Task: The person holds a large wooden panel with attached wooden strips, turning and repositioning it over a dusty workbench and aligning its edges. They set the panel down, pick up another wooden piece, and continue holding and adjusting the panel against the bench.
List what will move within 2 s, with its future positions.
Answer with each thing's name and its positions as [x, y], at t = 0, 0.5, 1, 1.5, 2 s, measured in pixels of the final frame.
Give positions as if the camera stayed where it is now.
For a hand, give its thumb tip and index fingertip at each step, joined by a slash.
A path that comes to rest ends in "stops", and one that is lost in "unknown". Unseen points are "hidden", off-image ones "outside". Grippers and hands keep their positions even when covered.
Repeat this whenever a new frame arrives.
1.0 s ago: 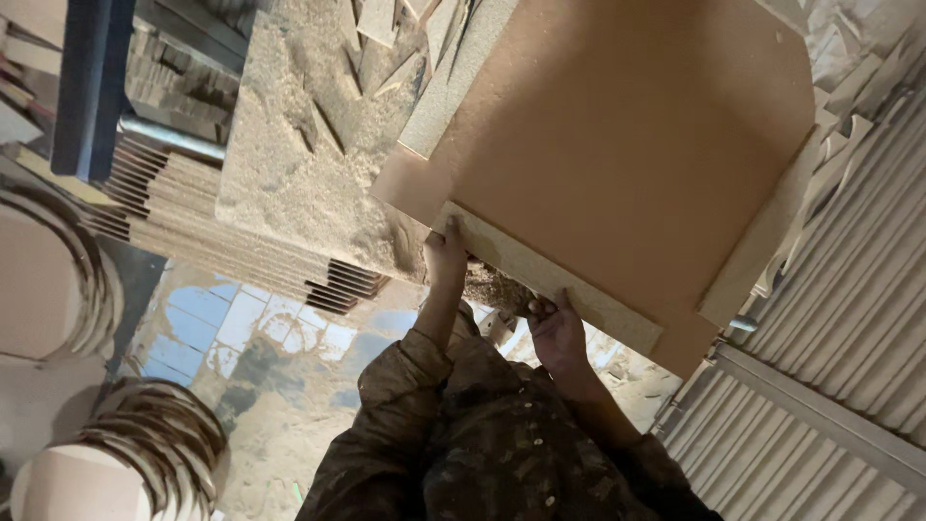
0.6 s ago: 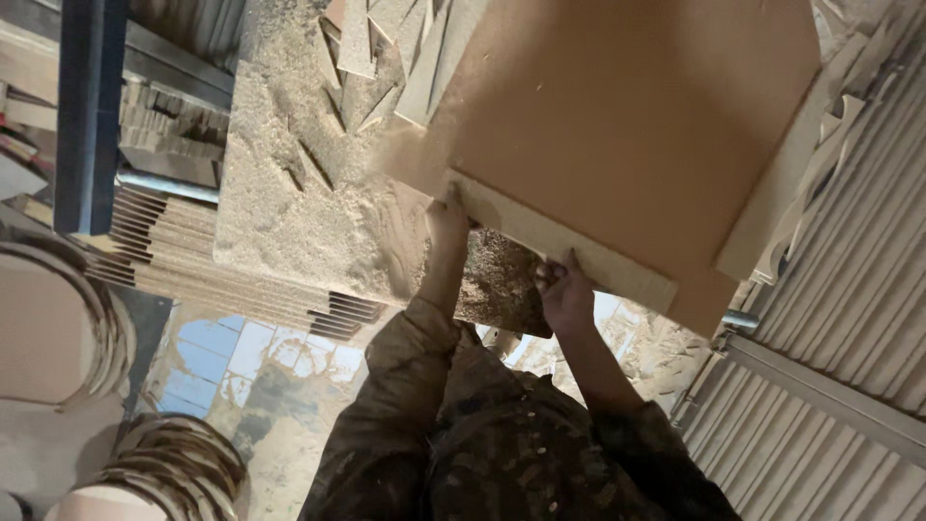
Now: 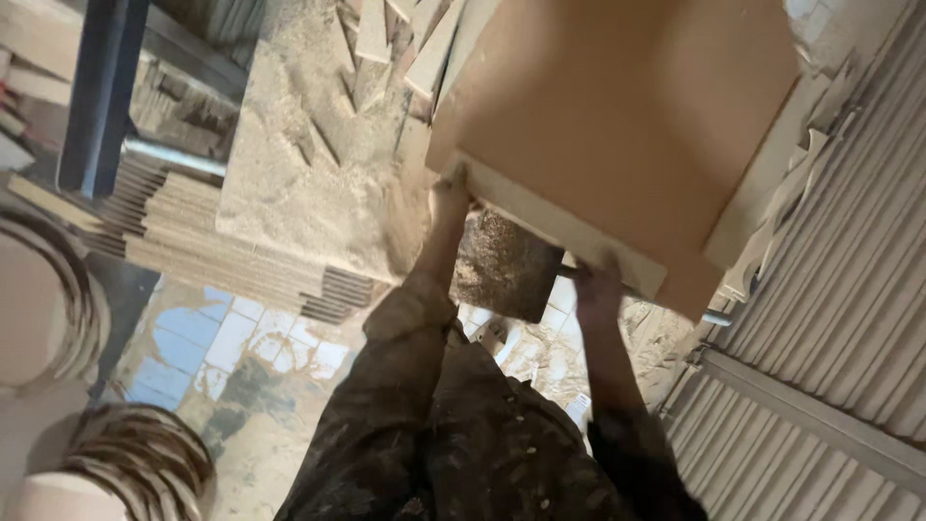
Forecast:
large brown wooden panel with edge strips: [615, 109] [589, 174] [587, 180] stops
left hand: [467, 153]/[475, 187] [440, 226]/[449, 249] [436, 205]/[442, 229] [426, 200]/[431, 223] [461, 213]/[457, 230]
right hand: [619, 237]/[598, 227] [706, 314]/[688, 304] [692, 315]/[671, 306] [672, 333]/[652, 320] [656, 333]/[639, 319]

